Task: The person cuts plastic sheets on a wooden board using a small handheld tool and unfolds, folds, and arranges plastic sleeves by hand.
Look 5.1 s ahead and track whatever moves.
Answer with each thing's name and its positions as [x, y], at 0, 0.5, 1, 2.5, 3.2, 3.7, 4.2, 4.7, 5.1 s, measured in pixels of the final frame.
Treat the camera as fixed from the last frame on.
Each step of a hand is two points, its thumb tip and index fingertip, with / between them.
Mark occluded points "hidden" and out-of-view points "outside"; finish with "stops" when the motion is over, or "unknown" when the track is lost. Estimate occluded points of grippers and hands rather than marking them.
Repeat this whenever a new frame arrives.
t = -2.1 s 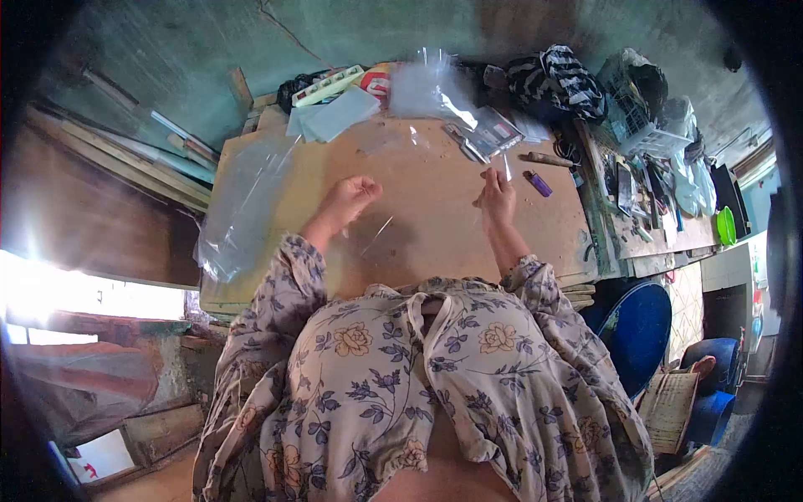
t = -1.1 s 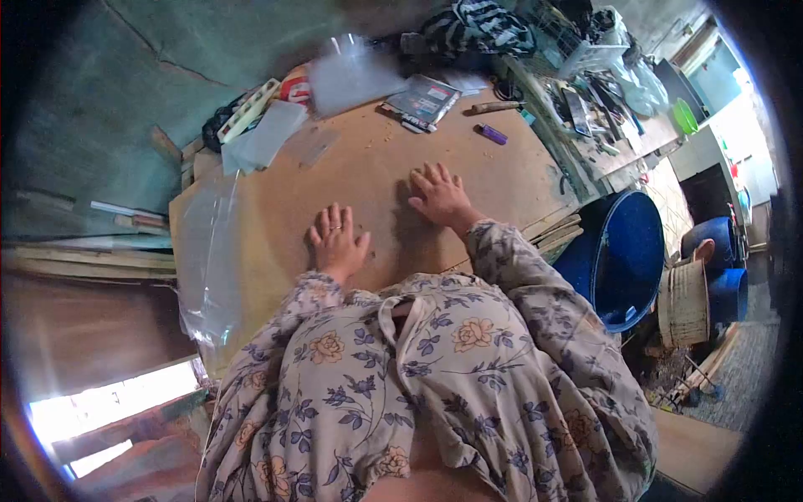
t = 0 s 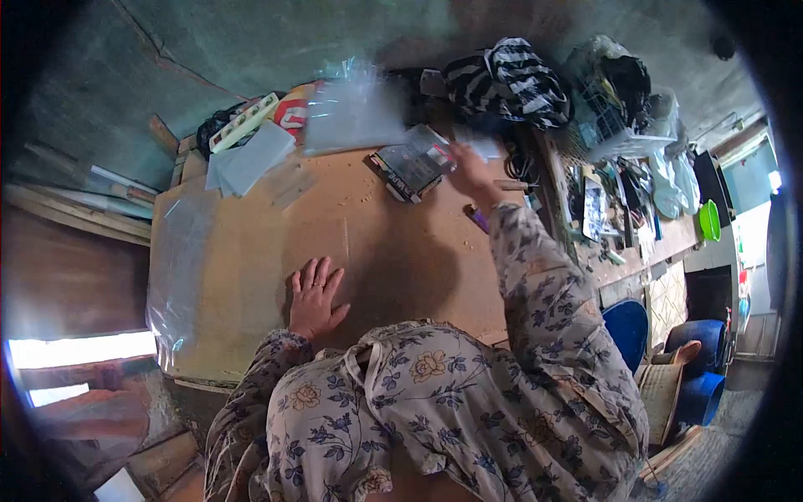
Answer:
small clear plastic piece: hidden [408, 163] [442, 229] [496, 135] [470, 272] hidden hidden hidden hidden
left hand: [345, 307]/[338, 271] [342, 306]/[337, 269] [345, 307]/[340, 270] [344, 305]/[338, 269] [343, 301]/[340, 268] [382, 282]/[389, 254] [381, 276]/[388, 258] [387, 252]/[394, 228] [389, 266]/[393, 240]
right hand: [448, 170]/[446, 147] [397, 197]/[396, 191] [432, 240]/[432, 223] [501, 138]/[500, 138] [475, 276]/[484, 260] [436, 305]/[440, 281] [454, 286]/[469, 262] [412, 284]/[416, 258] [419, 297]/[422, 272]

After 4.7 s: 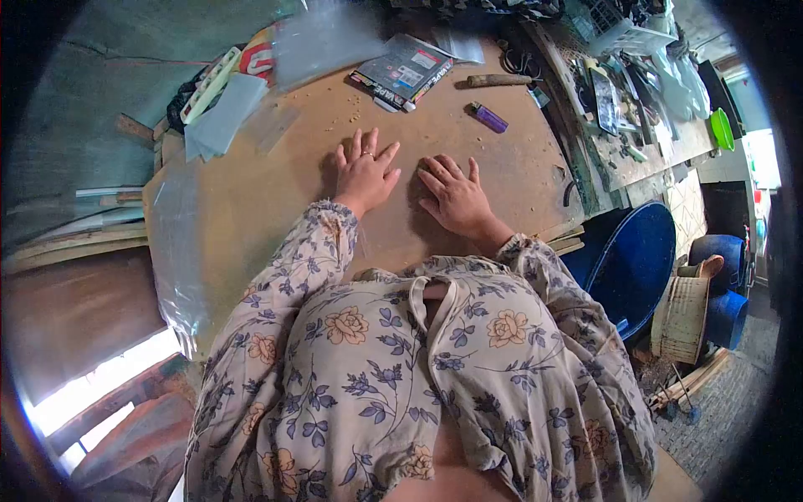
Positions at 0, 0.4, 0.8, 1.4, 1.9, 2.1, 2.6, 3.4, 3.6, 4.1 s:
small curved black tool: [567, 193] [567, 193] [567, 193] [567, 193] [567, 193] [568, 189] [569, 180] [419, 179] [418, 178] [525, 155]
left hand: [392, 171]/[394, 144] [396, 185]/[396, 156] [400, 190]/[402, 158] stops
right hand: [426, 201]/[425, 170] [437, 213]/[435, 185] [439, 214]/[437, 189] [438, 215]/[436, 188] [525, 189]/[537, 181] [569, 198]/[583, 198] [573, 183]/[573, 185] [432, 186]/[435, 183] [432, 185]/[434, 184] [527, 165]/[522, 168]

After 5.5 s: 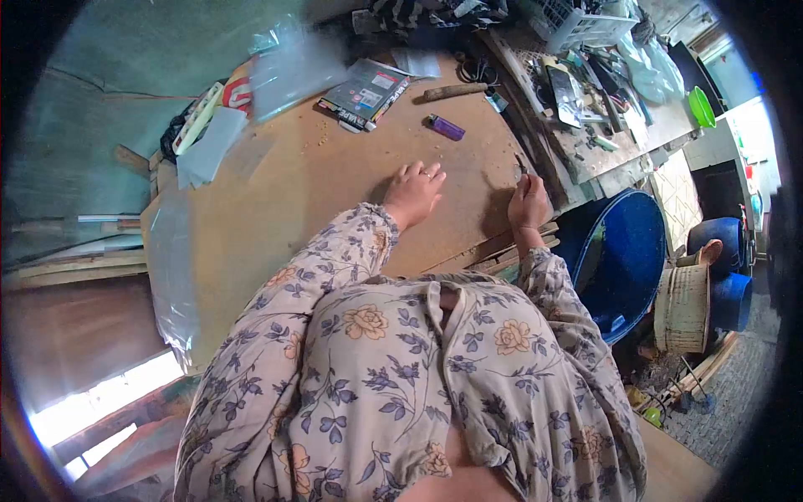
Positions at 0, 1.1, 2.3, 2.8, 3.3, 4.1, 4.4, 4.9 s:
small curved black tool: [521, 167] [465, 183] [459, 186] [456, 187] [455, 187] [220, 261] stops
left hand: [438, 196]/[441, 175] [183, 275]/[182, 267] [224, 272]/[218, 253] stops
right hand: [524, 175]/[527, 177] [472, 193]/[477, 190] [466, 196]/[474, 192] [465, 195]/[473, 193] [464, 195]/[473, 195] [240, 255]/[243, 252] [239, 253]/[245, 249] [234, 256]/[240, 252]

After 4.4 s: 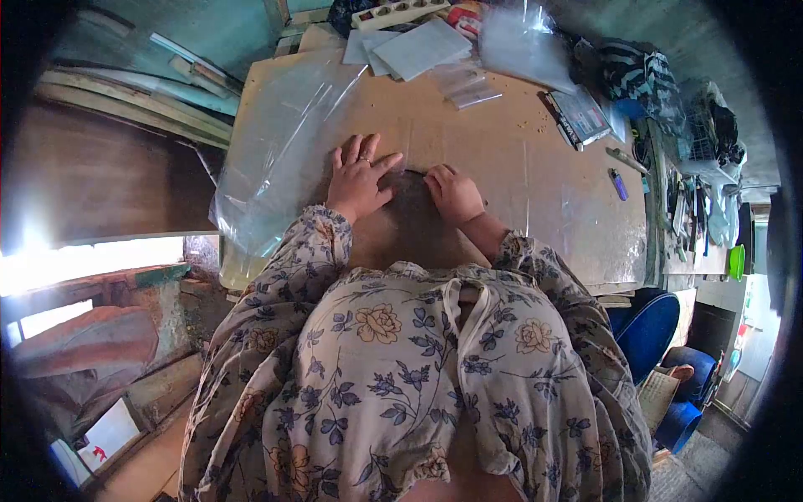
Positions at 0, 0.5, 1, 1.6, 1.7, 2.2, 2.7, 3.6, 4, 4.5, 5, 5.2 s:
long clear plastic sleeve: [482, 200] [482, 200] [482, 200] [482, 200] [482, 200] [482, 200] [482, 200] [466, 209] [274, 78] [298, 179] stops
long clear plastic sleeve: [469, 88] [469, 88] [469, 88] [469, 88] [469, 88] [469, 88] [469, 88] [469, 88] [469, 88] [469, 88] [487, 107] [477, 134]
small curved black tool: [418, 172] [416, 171] [422, 165] [543, 226] [564, 243] [669, 293] [663, 267] hidden hidden hidden hidden [657, 273]
left hand: [389, 187]/[397, 154] [388, 188]/[397, 156] [388, 188]/[397, 154] [398, 198]/[410, 169] [399, 198]/[409, 169] [430, 224]/[443, 188] [476, 237]/[479, 219] [432, 208]/[428, 197] [161, 108]/[157, 100] [285, 264]/[285, 259] [351, 250]/[323, 215] [370, 222]/[341, 188]
right hand: [429, 178]/[432, 177] [425, 178]/[429, 177] [431, 177]/[434, 175] [527, 223]/[527, 223] [540, 237]/[538, 237] [643, 280]/[637, 282] [639, 258]/[639, 265] [525, 203]/[522, 198] outside [360, 116]/[355, 110] [484, 138]/[484, 118] [508, 158]/[506, 159]

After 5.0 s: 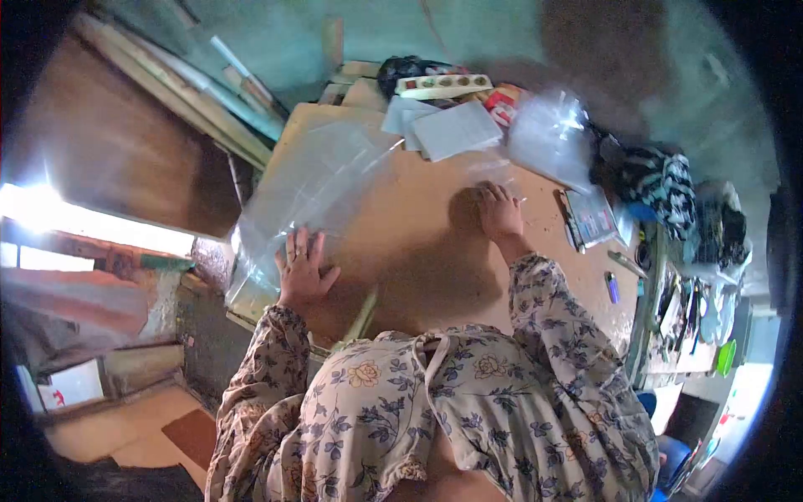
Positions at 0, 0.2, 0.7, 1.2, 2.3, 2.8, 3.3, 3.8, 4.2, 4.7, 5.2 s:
long clear plastic sleeve: [492, 178] [479, 201] [473, 237] [500, 290] [559, 253] [480, 270] [474, 283] [487, 271] [488, 268] [478, 265] [466, 270]
left hand: [337, 270]/[322, 235] [358, 251]/[342, 216] [471, 231]/[471, 235] [491, 226]/[486, 208] [544, 287]/[543, 275] [482, 188]/[475, 187] [465, 227]/[465, 233] [448, 215]/[442, 218] [444, 223]/[433, 214] [458, 215]/[457, 204] [459, 267]/[469, 231]
right hand: [479, 206]/[484, 187] [496, 228]/[496, 228] [490, 260]/[500, 241] [552, 270]/[554, 251] [561, 258]/[544, 274] [592, 253]/[575, 266] [586, 256]/[571, 270] [579, 271]/[582, 270] [553, 295]/[577, 277] [544, 283]/[539, 289] [547, 285]/[549, 277]

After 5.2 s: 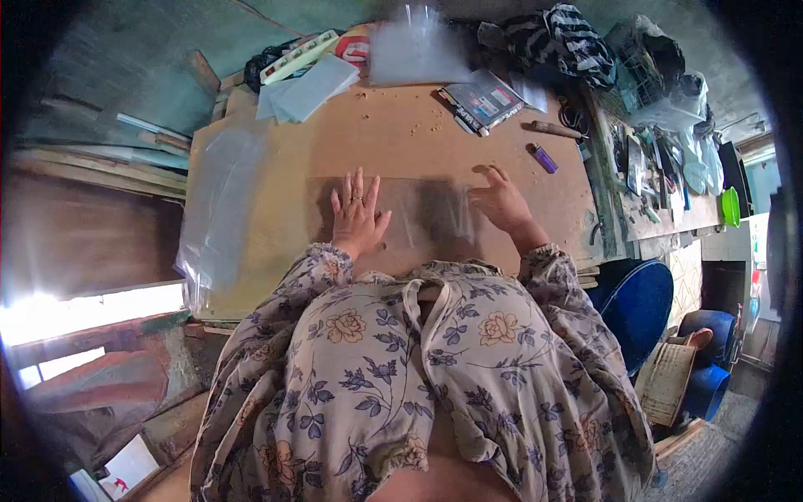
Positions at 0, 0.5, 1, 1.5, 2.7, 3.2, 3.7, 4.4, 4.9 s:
long clear plastic sleeve: [395, 213] [422, 211] [415, 209] [405, 205] [431, 188] stops
stack of small translucent plastic pieces: [529, 94] [529, 94] [529, 94] [529, 94] [529, 94] [526, 88] [527, 95] [475, 98] [477, 101]
left hand: [384, 213]/[374, 177] [381, 220]/[377, 184] [378, 229]/[373, 199] [359, 228]/[349, 196] [363, 219]/[354, 185] [412, 219]/[404, 185] stops
right hand: [478, 191]/[478, 183] [504, 176]/[503, 177] [507, 187]/[505, 185] [467, 221]/[467, 202] [489, 181]/[499, 158] [526, 105]/[528, 85] [536, 102]/[537, 102] [492, 119]/[490, 117] [501, 103]/[502, 100]

